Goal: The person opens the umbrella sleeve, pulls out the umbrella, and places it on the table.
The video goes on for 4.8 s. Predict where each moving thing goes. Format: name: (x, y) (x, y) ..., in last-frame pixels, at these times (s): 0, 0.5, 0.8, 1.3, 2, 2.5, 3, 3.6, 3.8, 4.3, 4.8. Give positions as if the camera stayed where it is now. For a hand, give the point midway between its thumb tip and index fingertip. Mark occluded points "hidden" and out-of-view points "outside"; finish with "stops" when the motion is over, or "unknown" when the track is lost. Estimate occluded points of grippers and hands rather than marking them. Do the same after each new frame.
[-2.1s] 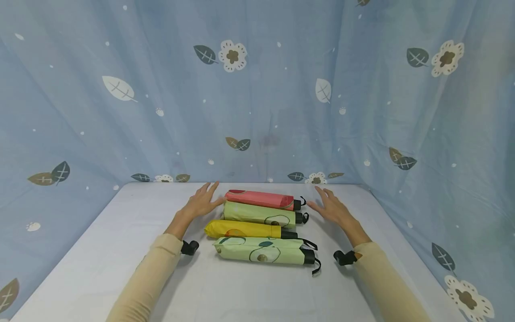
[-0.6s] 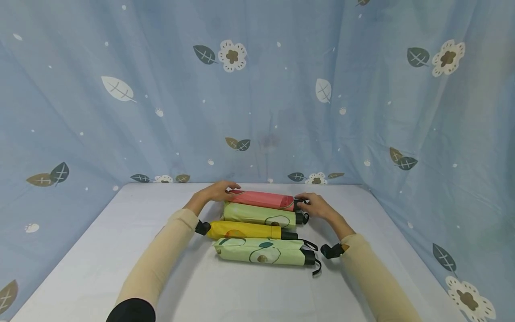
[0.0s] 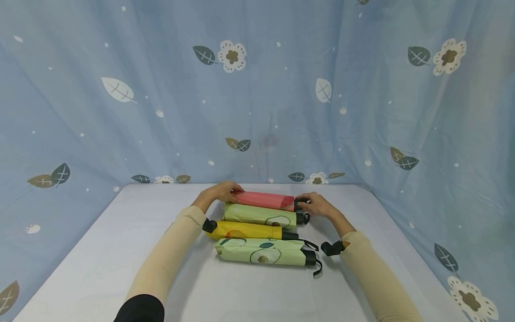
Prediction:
black folded umbrella with yellow tip: (298, 205) (298, 205) (299, 203) (300, 198) (301, 195) (300, 195) (301, 196) (303, 198) stops

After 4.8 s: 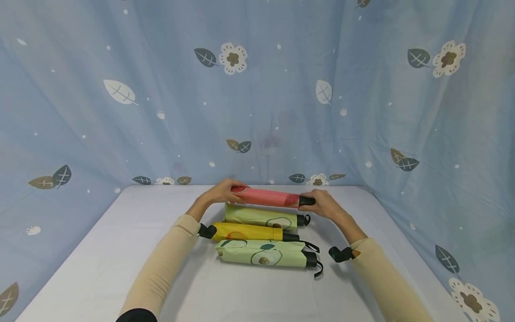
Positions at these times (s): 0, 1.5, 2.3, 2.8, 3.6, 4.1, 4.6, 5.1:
black folded umbrella with yellow tip: (306, 200) (306, 200) (307, 200) (309, 200) (310, 198) (314, 200) (317, 200) (320, 201)
right hand: (298, 204) (300, 202) (304, 202) (308, 202) (311, 200) (316, 202) (323, 202) (329, 204)

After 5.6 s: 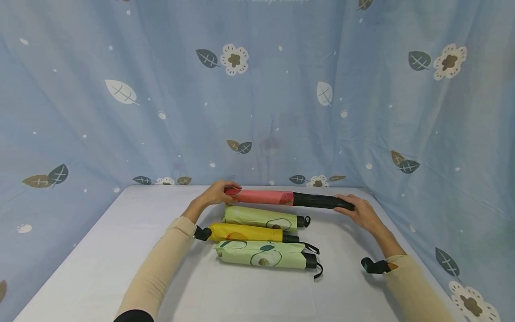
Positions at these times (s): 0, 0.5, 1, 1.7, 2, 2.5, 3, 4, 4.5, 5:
black folded umbrella with yellow tip: (323, 201) (325, 202) (327, 204) (330, 204) stops
right hand: (335, 204) (340, 205) (344, 207) (350, 207) (352, 208) (355, 209) stops

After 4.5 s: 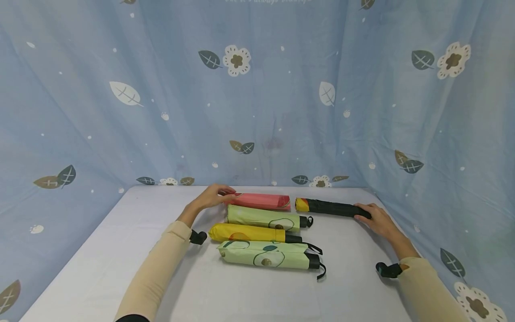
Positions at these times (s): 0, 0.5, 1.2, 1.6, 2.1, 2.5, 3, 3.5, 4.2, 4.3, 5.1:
left hand: (232, 196) (231, 196) (230, 196) (229, 195) (229, 197) (231, 201) (234, 206) (237, 210) (241, 212) (241, 212) (240, 216)
right hand: (356, 212) (358, 212) (360, 210) (359, 208) (354, 207) (348, 208) (339, 210) (330, 214) (318, 218) (316, 218) (309, 221)

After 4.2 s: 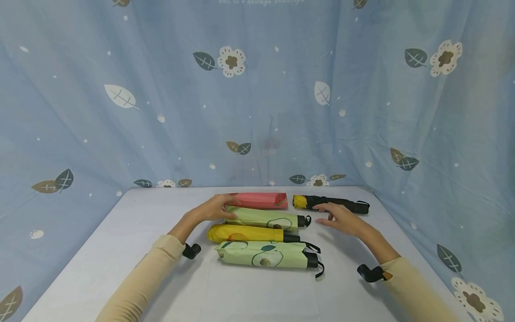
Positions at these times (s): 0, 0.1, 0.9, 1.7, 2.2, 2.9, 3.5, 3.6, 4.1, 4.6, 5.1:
black folded umbrella: (302, 221) (302, 221) (302, 221) (302, 219) (301, 219) (301, 218) (305, 211) stops
right hand: (315, 217) (314, 217) (306, 220) (300, 221) (296, 220) (298, 219) (299, 214) stops

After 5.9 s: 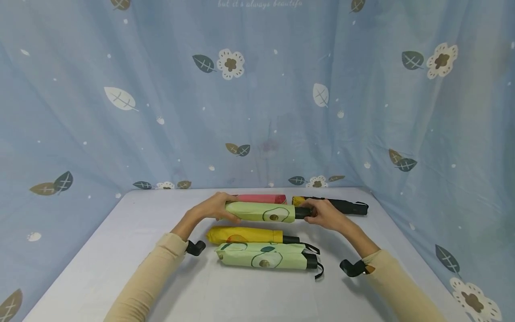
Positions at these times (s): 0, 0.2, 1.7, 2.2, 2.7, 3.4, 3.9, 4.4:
right hand: (301, 215) (298, 215) (298, 212) (297, 214) (297, 213) (299, 213) (305, 214) (312, 213)

